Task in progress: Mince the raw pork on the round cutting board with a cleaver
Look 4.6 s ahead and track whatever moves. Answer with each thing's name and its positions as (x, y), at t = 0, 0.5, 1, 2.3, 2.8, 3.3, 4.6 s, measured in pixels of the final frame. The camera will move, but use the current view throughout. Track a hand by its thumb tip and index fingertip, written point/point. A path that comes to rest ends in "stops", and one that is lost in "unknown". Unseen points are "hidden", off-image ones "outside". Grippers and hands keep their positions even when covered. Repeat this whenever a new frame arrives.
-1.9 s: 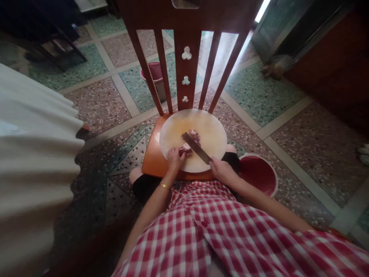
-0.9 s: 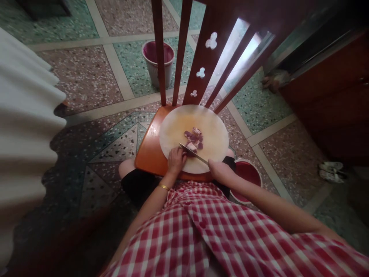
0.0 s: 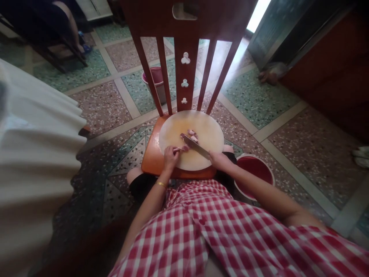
steel cleaver: (196, 147) (184, 142) (194, 148) (188, 148) (179, 143) (178, 146) (187, 145)
chunk of raw pork: (183, 149) (184, 150) (175, 148) (185, 151) (184, 150) (181, 152) (185, 149)
left hand: (178, 150)/(177, 149) (184, 154)/(185, 151) (175, 149)/(178, 147) (182, 153)/(184, 150) (181, 152)/(182, 150) (180, 152)/(181, 151) (185, 154)/(184, 150)
right hand: (208, 156)/(209, 156) (195, 153)/(193, 147) (205, 158)/(205, 157) (199, 157)/(199, 157) (194, 154)/(191, 151) (196, 156)/(191, 151) (200, 155)/(200, 154)

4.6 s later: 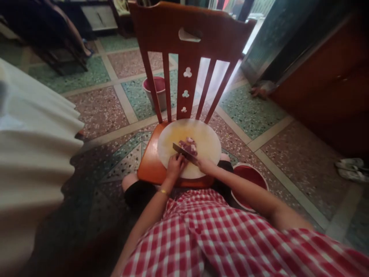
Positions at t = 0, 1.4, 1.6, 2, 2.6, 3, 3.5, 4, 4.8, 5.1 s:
steel cleaver: (185, 153) (170, 148) (187, 158) (188, 155) (187, 152) (175, 151) (185, 159) (170, 150) (188, 155) (202, 143)
chunk of raw pork: (183, 157) (180, 160) (183, 162) (184, 160) (184, 158) (182, 160) (181, 161) (180, 162) (181, 161) (189, 151)
left hand: (183, 162)/(183, 157) (180, 161)/(181, 160) (180, 161)/(181, 159) (179, 161)/(180, 159) (184, 164)/(184, 161) (184, 164)/(185, 161) (179, 163)/(180, 160) (181, 163)/(182, 162) (179, 158)/(180, 156) (189, 151)/(189, 146)
right hand: (198, 163)/(198, 162) (183, 158)/(184, 153) (199, 167)/(200, 166) (200, 167)/(201, 167) (200, 165)/(201, 165) (189, 162)/(188, 157) (199, 170)/(200, 171) (183, 160)/(182, 155) (198, 164)/(196, 162) (210, 159)/(207, 157)

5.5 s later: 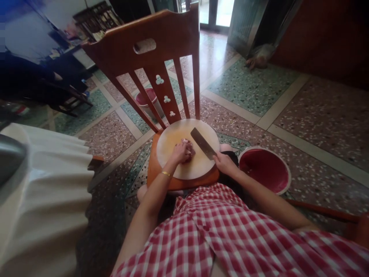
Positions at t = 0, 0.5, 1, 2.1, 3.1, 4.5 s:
steel cleaver: (203, 144) (192, 156) (189, 152) (176, 160) (186, 155) (173, 159)
chunk of raw pork: (188, 150) (171, 149) (167, 154) (181, 163) stops
pile of raw pork slices: (187, 152) (184, 153) (186, 145) (185, 148) stops
left hand: (189, 156)/(188, 148) (170, 154)/(166, 151) (166, 157)/(167, 153) (182, 168)/(183, 164) stops
right hand: (213, 157)/(212, 156) (204, 168)/(204, 169) (200, 159)/(199, 157) (192, 167)/(191, 166) (200, 163)/(201, 162) (187, 165)/(187, 163)

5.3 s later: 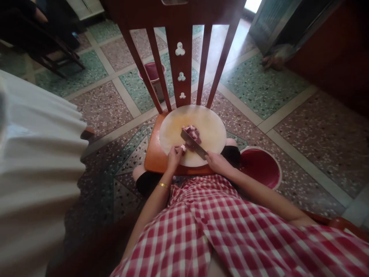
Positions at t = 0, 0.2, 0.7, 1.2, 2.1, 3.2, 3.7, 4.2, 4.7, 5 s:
steel cleaver: (194, 144) (192, 150) (197, 150) (198, 156) (185, 148) (174, 141) (197, 135) (196, 149) stops
chunk of raw pork: (184, 148) (184, 150) (188, 148) (187, 149) (185, 151) (184, 152) (184, 155) (186, 156) (185, 154) (185, 153)
left hand: (182, 149)/(180, 148) (183, 152)/(183, 149) (189, 154)/(189, 151) (188, 154)/(188, 150) (188, 155)/(187, 152) (186, 154)/(184, 155) (184, 159)/(184, 157) (184, 156)/(184, 156) (183, 154)/(182, 157) (183, 153)/(183, 155)
right hand: (206, 157)/(206, 158) (204, 160)/(205, 161) (209, 162)/(209, 164) (211, 172)/(211, 170) (203, 166)/(199, 163) (189, 155)/(187, 153) (207, 149)/(205, 149) (208, 162)/(207, 165) (204, 161)/(203, 165) (203, 158)/(204, 162)

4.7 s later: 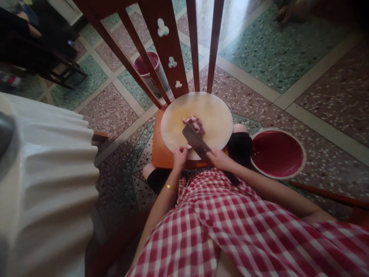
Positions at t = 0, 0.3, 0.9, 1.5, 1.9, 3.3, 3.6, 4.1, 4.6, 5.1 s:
right hand: (207, 153)/(207, 157) (206, 150)/(208, 154) (201, 146)/(203, 149) (204, 150)/(206, 153) (202, 148)/(204, 151) (205, 154)/(208, 158) (201, 148)/(203, 151) (205, 154)/(209, 158) (209, 156)/(210, 160) (208, 156)/(207, 160)

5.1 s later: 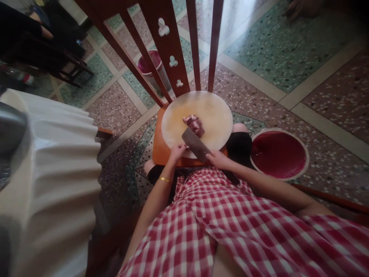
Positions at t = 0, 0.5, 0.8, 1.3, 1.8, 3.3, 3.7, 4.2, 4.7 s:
steel cleaver: (196, 145) (197, 144) (201, 141) (196, 145) (184, 131) (191, 136) (188, 135) (186, 135) (193, 145)
right hand: (207, 155)/(206, 159) (207, 154)/(206, 159) (211, 152)/(209, 154) (208, 155)/(207, 158) (194, 141)/(193, 144) (200, 147)/(199, 150) (198, 146)/(196, 147) (196, 145)/(195, 148) (204, 154)/(203, 157)

